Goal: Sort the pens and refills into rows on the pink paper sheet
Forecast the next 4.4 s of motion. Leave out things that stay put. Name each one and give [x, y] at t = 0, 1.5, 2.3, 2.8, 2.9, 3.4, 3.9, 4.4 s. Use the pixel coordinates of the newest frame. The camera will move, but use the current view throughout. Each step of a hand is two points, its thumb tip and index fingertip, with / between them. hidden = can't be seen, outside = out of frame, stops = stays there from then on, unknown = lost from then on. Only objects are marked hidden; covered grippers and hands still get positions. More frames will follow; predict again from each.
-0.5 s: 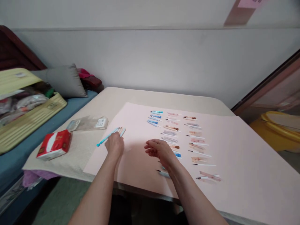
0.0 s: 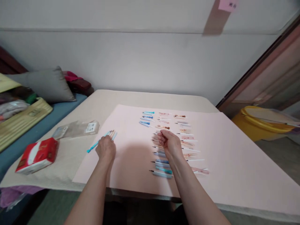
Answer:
white pen refill: [145, 125] [141, 127] [163, 124] [168, 126] [161, 125] [143, 134] [143, 137] [141, 136]
pale blue pen barrel: [145, 122] [145, 122] [145, 122] [142, 131] [141, 133] [129, 133] [130, 132] [131, 132]
left hand: [112, 141]/[111, 141] [131, 134]/[132, 136] [140, 136]/[140, 135] unknown
right hand: [162, 131]/[162, 131] [147, 129]/[147, 128] [167, 130]/[166, 132] [172, 132]/[170, 133] [168, 132]/[166, 133] [154, 138]/[152, 140] [153, 141]/[151, 143] [150, 138]/[147, 141]

